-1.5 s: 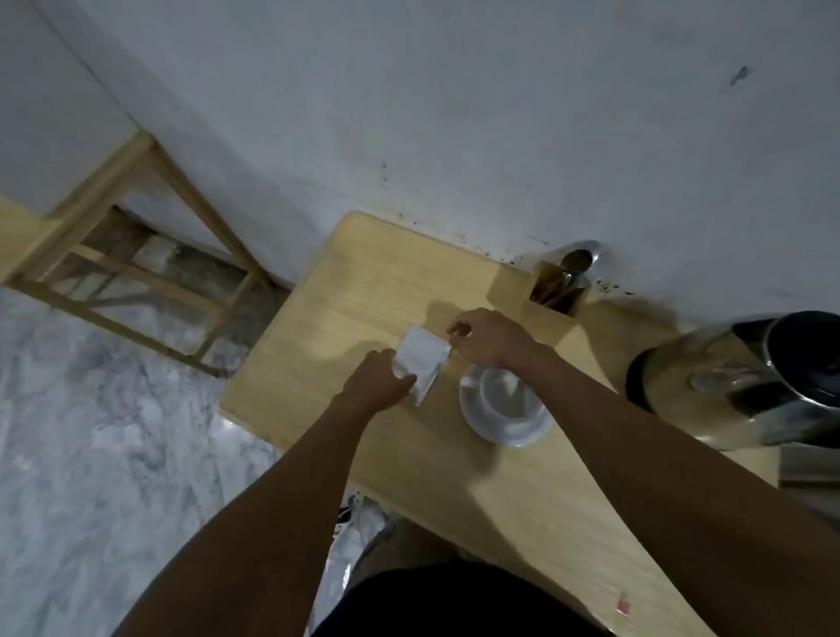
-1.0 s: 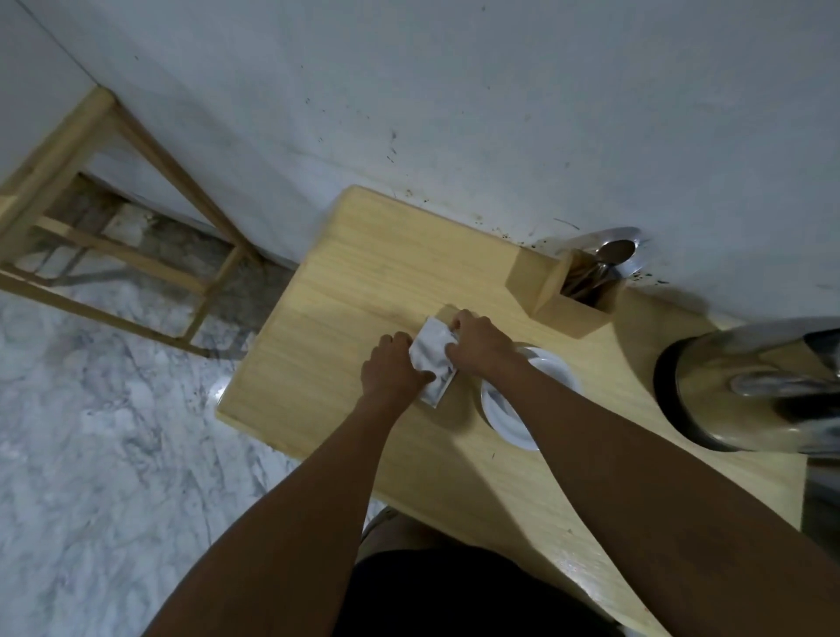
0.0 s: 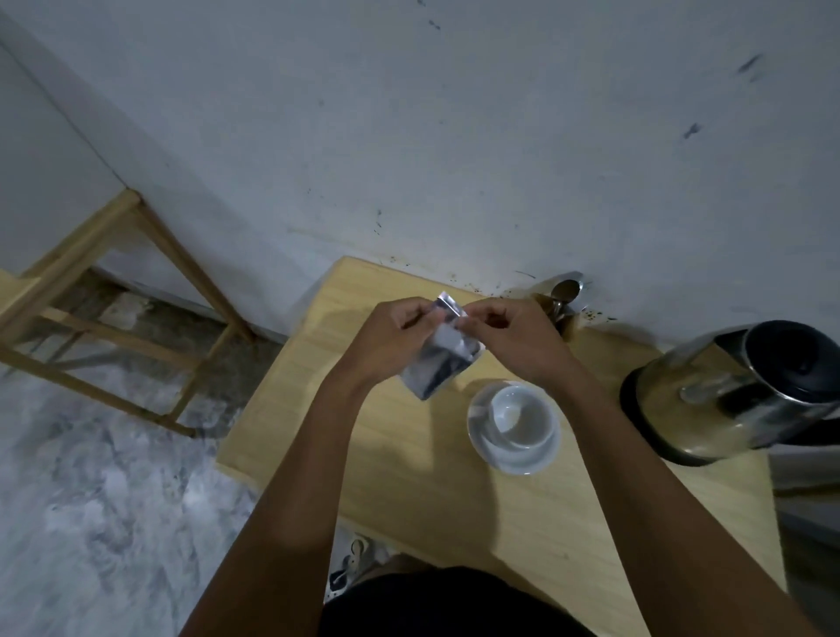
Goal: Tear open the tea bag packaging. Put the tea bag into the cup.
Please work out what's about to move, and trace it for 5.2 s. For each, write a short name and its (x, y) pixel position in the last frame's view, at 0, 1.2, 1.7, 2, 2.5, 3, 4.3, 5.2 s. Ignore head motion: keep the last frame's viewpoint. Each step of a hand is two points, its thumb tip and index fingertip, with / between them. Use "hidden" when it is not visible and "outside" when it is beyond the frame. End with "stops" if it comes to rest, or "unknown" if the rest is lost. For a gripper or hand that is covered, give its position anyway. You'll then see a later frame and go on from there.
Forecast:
silver foil tea sachet: (440, 352) (458, 354) (462, 346) (467, 340) (473, 350) (468, 353) (406, 383) (539, 393)
left hand: (443, 310)/(452, 321) (466, 293)/(481, 306) (470, 278)/(483, 300) (471, 273)/(484, 292) (471, 283)/(485, 303) (482, 294)/(490, 311) (397, 344)/(408, 344) (508, 371)/(514, 376)
right hand: (458, 319)/(453, 317) (487, 304)/(484, 306) (504, 303)/(496, 304) (507, 309)/(503, 307) (510, 311)/(513, 296) (494, 307)/(495, 309) (441, 396)/(440, 376) (561, 374)/(551, 376)

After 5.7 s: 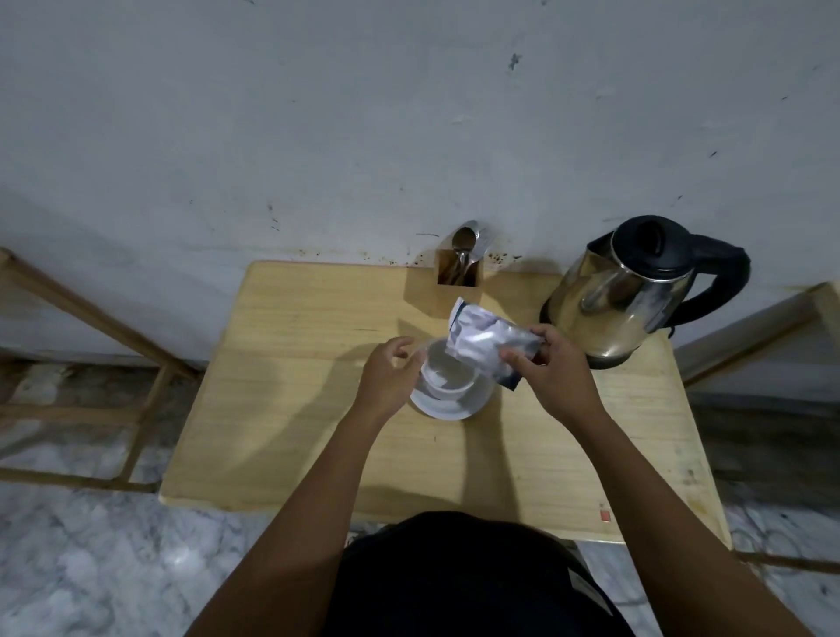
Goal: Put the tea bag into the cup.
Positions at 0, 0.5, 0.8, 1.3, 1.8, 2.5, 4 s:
silver foil tea sachet: (490, 344) (464, 352) (459, 349) (463, 342) (461, 345) (462, 340) (443, 336)
left hand: (424, 346)/(418, 341) (413, 372)/(414, 370) (414, 370)/(410, 359) (432, 343)/(434, 341) (435, 340)/(435, 338) (433, 343)/(432, 342) (426, 295)/(430, 291)
right hand: (503, 352)/(515, 335) (488, 333)/(489, 326) (474, 327)/(471, 324) (484, 329)/(482, 328) (485, 323)/(482, 324) (483, 323)/(483, 324) (454, 334)/(450, 331)

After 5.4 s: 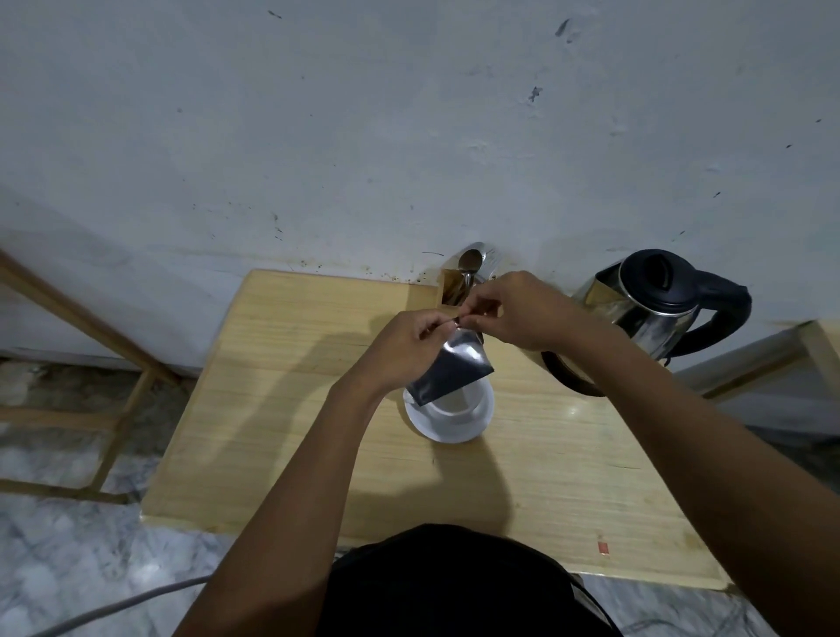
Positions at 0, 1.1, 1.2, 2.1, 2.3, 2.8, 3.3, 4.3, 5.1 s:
silver foil tea sachet: (450, 364) (429, 367) (428, 365) (357, 366) (346, 386) (379, 381) (475, 363) (460, 372) (457, 363)
thin silver foil strip: hidden hidden hidden (424, 356) (378, 391) hidden hidden (368, 382) (368, 382)
left hand: (454, 323)/(466, 336) (439, 316)/(447, 338) (441, 321)/(449, 337) (350, 325)/(352, 361) (340, 346)/(348, 371) (369, 341)/(377, 359) (446, 349)/(454, 352) (413, 391)/(417, 390) (432, 369)/(435, 368)
right hand: (461, 320)/(458, 316) (451, 320)/(450, 316) (450, 321)/(447, 316) (434, 348)/(434, 342) (390, 363)/(387, 366) (414, 361)/(406, 377) (494, 381)/(497, 369) (466, 347)/(463, 347) (477, 350)/(473, 347)

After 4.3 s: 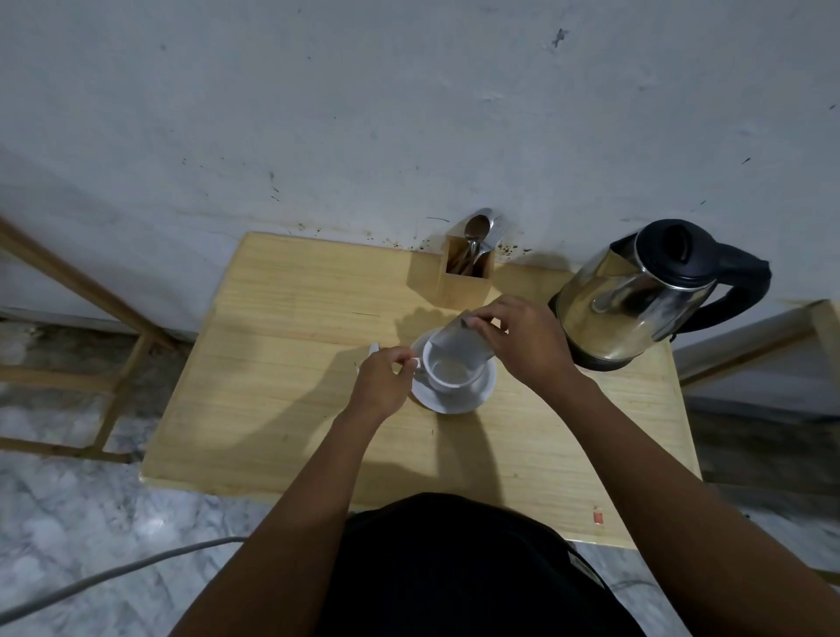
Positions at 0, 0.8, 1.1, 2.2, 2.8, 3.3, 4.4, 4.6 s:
silver foil tea sachet: (463, 343) (460, 333) (463, 335) (460, 329) (462, 327) (470, 313) (372, 327) (374, 356)
left hand: (414, 361)/(418, 360) (435, 339)/(438, 338) (434, 337)/(434, 332) (430, 330)/(432, 324) (438, 332)/(441, 327) (438, 323)/(436, 314) (353, 323)/(345, 343) (352, 344)/(350, 351)
right hand: (470, 317)/(467, 317) (481, 320)/(477, 317) (487, 318)/(482, 318) (488, 321)/(489, 319) (489, 325)/(488, 328) (510, 313)/(505, 313) (429, 359)/(453, 331) (423, 376)/(454, 325)

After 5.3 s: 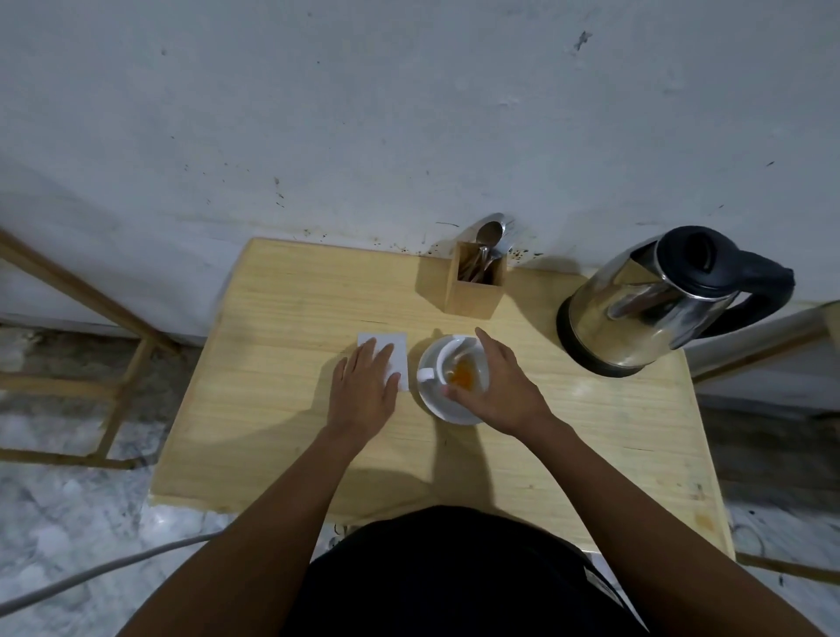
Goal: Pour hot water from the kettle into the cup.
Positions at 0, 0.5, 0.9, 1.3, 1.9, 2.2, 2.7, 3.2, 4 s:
steel electric kettle with black lid and handle: (652, 299) (652, 299) (639, 304) (641, 302) (641, 301) (636, 303) (607, 322) (600, 342) (617, 362)
left hand: (394, 373)/(388, 347) (437, 362)/(437, 374) (436, 364)/(438, 377) (438, 364)/(436, 371) (441, 363)/(439, 371) (444, 363)/(445, 372) (443, 363)/(440, 364) (442, 364)/(443, 368) (442, 363)/(443, 371)
right hand: (444, 382)/(480, 328) (665, 319)/(679, 299) (750, 271)/(758, 260) (747, 274)/(737, 295) (726, 276)/(775, 295) (718, 277)/(783, 281) (664, 288)/(716, 282) (597, 305)/(684, 288) (588, 324)/(672, 306)

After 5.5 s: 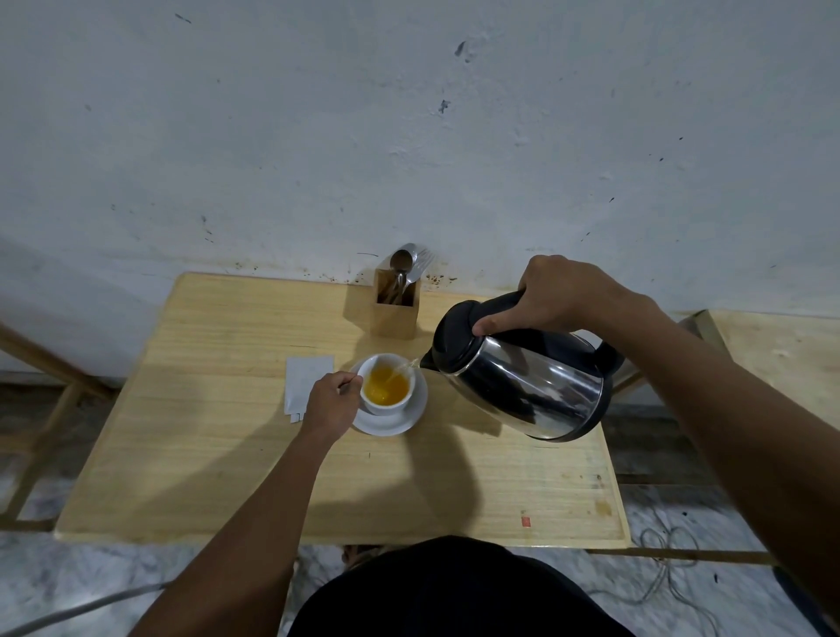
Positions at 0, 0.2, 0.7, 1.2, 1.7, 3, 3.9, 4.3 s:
steel electric kettle with black lid and handle: (516, 370) (516, 370) (516, 368) (518, 362) (512, 352) (546, 310) (551, 314) (559, 318)
left hand: (356, 378)/(361, 379) (357, 377)/(362, 379) (358, 378)/(362, 381) (357, 379)/(362, 380) (357, 379)/(360, 379) (355, 379)/(358, 384) (360, 379)/(364, 385) (358, 381)/(358, 400)
right hand: (473, 328)/(540, 313) (473, 328)/(540, 315) (476, 327)/(542, 314) (475, 324)/(542, 309) (502, 320)/(560, 311) (589, 277)/(604, 298) (614, 258)/(606, 285) (561, 263)/(565, 255)

